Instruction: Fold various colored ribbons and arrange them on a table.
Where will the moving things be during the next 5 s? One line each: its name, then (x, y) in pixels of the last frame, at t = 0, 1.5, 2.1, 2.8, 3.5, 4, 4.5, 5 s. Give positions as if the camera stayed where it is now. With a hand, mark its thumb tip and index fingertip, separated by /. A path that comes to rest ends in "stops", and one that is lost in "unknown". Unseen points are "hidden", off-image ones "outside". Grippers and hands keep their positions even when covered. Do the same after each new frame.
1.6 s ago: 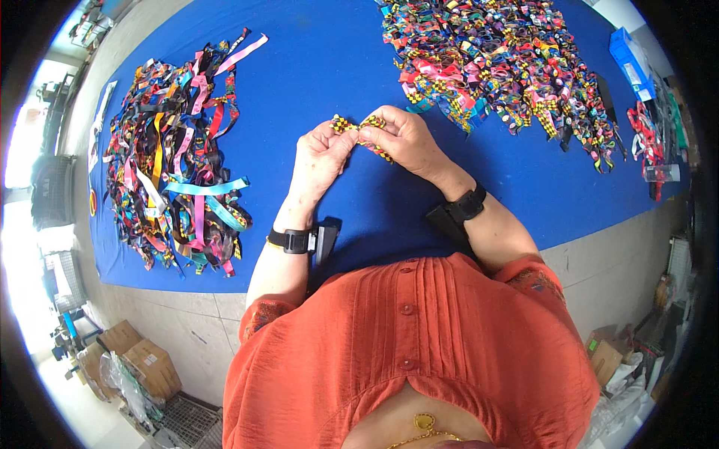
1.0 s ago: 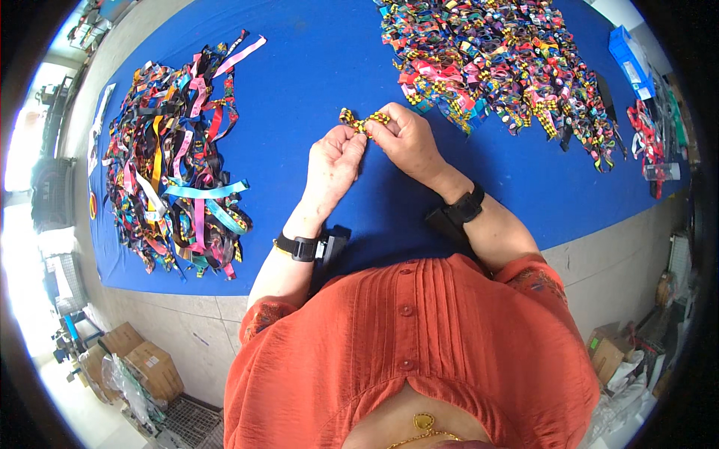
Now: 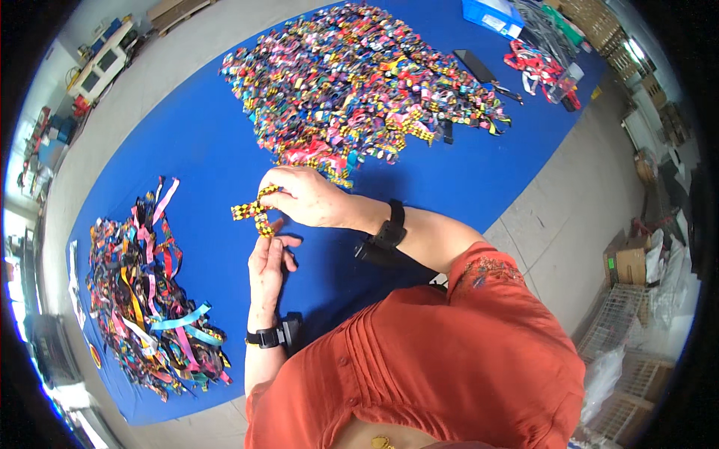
yellow and black checkered ribbon bow: (257, 209) (454, 125) (451, 121) hidden hidden hidden hidden hidden
red floral patterned ribbon: (166, 244) (166, 244) (166, 244) (166, 244) (164, 248) (229, 285) (263, 269) (279, 259)
left hand: (277, 239)/(279, 220) (267, 238)/(274, 232) (268, 238)/(276, 233) (280, 234)/(289, 225) (188, 254)/(174, 251) (265, 241)/(262, 237) (228, 283)/(228, 286) (241, 274)/(230, 274)
right hand: (267, 197)/(266, 192) (462, 127)/(461, 122) (456, 121)/(464, 113) (400, 148)/(402, 149) (270, 248)/(273, 250) (278, 242)/(252, 227) (341, 216)/(352, 218) (347, 217)/(356, 219)

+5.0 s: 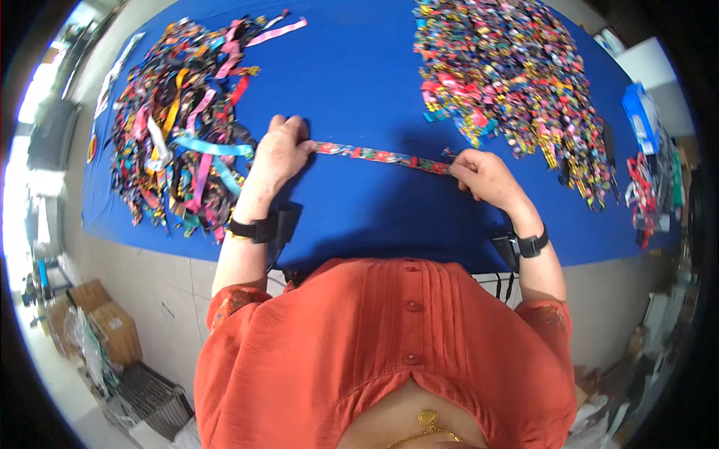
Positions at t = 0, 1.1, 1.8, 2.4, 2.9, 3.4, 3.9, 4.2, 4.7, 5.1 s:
red floral patterned ribbon: (376, 156) (395, 158) (422, 163) (403, 152) (369, 95) (345, 97) (350, 92) (350, 109) (358, 113) (347, 106)
left hand: (312, 144)/(301, 136) (337, 148)/(325, 147) (336, 157)/(332, 146) (369, 149)/(367, 141) (362, 98)/(365, 99) (347, 94)/(350, 94) (348, 105)/(358, 95) (339, 106)/(349, 94) (339, 98)/(346, 99) (330, 92)/(333, 99)
right hand: (454, 167)/(457, 175) (398, 168)/(402, 161) (473, 182)/(479, 177) (407, 150)/(410, 138) (380, 91)/(365, 101) (357, 87)/(338, 82) (361, 87)/(343, 83) (351, 97)/(337, 87) stops

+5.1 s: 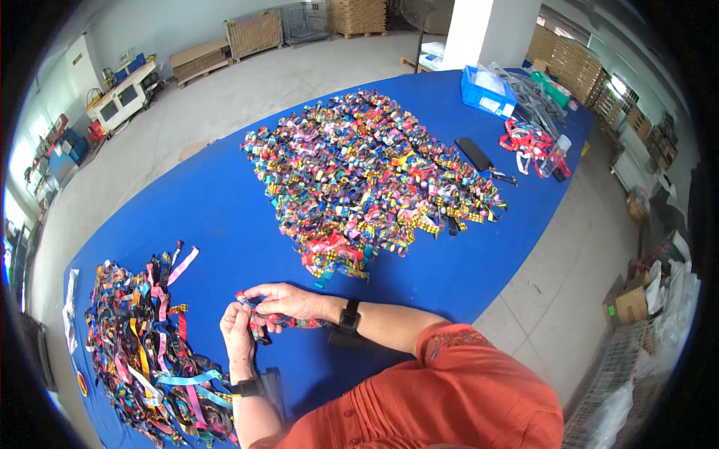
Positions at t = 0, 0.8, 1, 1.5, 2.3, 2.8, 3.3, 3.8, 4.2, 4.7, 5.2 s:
red floral patterned ribbon: (258, 317) (272, 322) (258, 324) (251, 303) (248, 304) (247, 304) (251, 305) (262, 302) stops
left hand: (244, 304)/(249, 309) (263, 308)/(262, 313) (247, 308)/(246, 316) (237, 298)/(240, 302) (231, 298)/(236, 295) (231, 301)/(234, 299) (233, 303)/(235, 297) (247, 305)/(250, 299) (254, 303)/(260, 299) (247, 300)/(249, 295) (254, 302)/(255, 297)
right hand: (258, 307)/(245, 299) (256, 298)/(258, 301) (253, 309)/(254, 307) (262, 306)/(262, 309) (263, 312)/(262, 306) (265, 302)/(263, 292) (269, 292)/(268, 287) (267, 290)/(265, 291) (269, 290)/(264, 288) (268, 278)/(265, 276) (264, 288)/(263, 279)

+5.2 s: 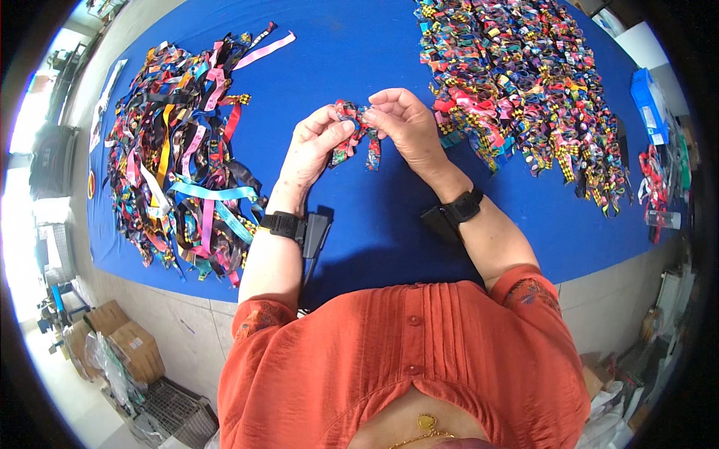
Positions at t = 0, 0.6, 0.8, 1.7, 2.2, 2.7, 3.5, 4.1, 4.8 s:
left hand: (348, 123)/(351, 118) (352, 126)/(356, 122) (347, 122)/(353, 117) (337, 111)/(344, 108) (326, 105)/(335, 106) (324, 104)/(336, 105) (334, 110)/(336, 105) (352, 122)/(353, 117) (344, 120)/(349, 112)
right hand: (370, 111)/(372, 100) (369, 114)/(371, 103) (365, 117)/(366, 110) (374, 107)/(377, 106) (371, 113)/(379, 115) (370, 111)/(374, 114) (367, 117)/(375, 112) (371, 129)/(380, 124) (372, 127)/(378, 120)

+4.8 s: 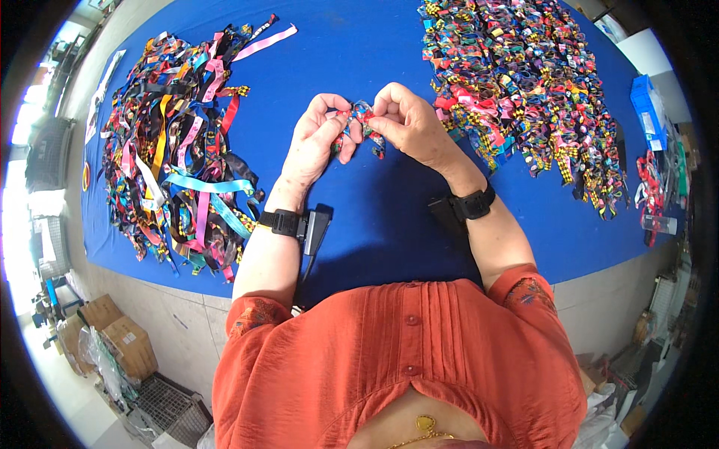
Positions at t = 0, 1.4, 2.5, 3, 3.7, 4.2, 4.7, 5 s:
left hand: (343, 115)/(349, 106) (355, 119)/(355, 114) (358, 117)/(353, 113) (358, 117)/(355, 118) (356, 120)/(350, 124) (352, 119)/(346, 126) (350, 121)/(346, 125) (361, 120)/(352, 126)
right hand: (372, 122)/(378, 115) (365, 128)/(365, 126) (365, 117)/(367, 120) (366, 119)/(364, 117) (367, 122)/(363, 119) (364, 120)/(364, 116) (369, 129)/(368, 130) (372, 129)/(372, 132)

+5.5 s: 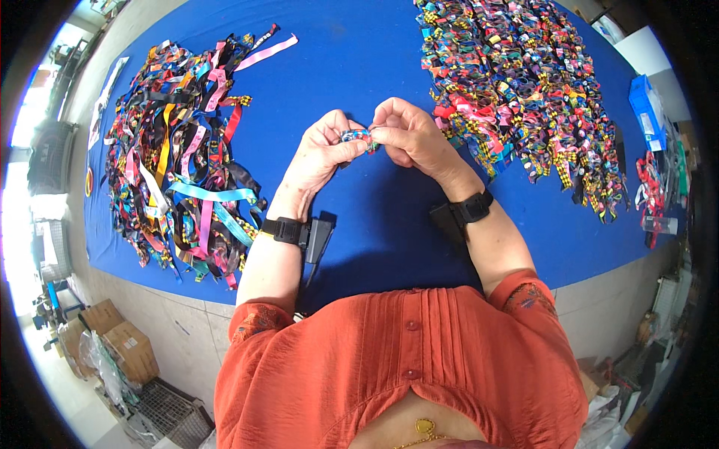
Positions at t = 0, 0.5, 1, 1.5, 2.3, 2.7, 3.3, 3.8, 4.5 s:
red floral patterned ribbon: (362, 137) (359, 132) (377, 131) (383, 144) (392, 139) (391, 133) (375, 133) (366, 134) (363, 137)
left hand: (364, 142)/(347, 139) (365, 135)/(351, 136) (374, 132)/(365, 127) (376, 145)/(370, 142) (384, 146)/(378, 140) (374, 131)/(369, 125) (368, 131)/(366, 130) (358, 129)/(357, 125) (371, 142)/(360, 129)
right hand: (374, 132)/(378, 125) (375, 128)/(381, 126) (386, 116)/(387, 131) (388, 134)/(382, 139) (393, 118)/(391, 127) (395, 110)/(395, 118) (386, 117)/(385, 119) (382, 127)/(382, 129) (382, 128)/(382, 130)

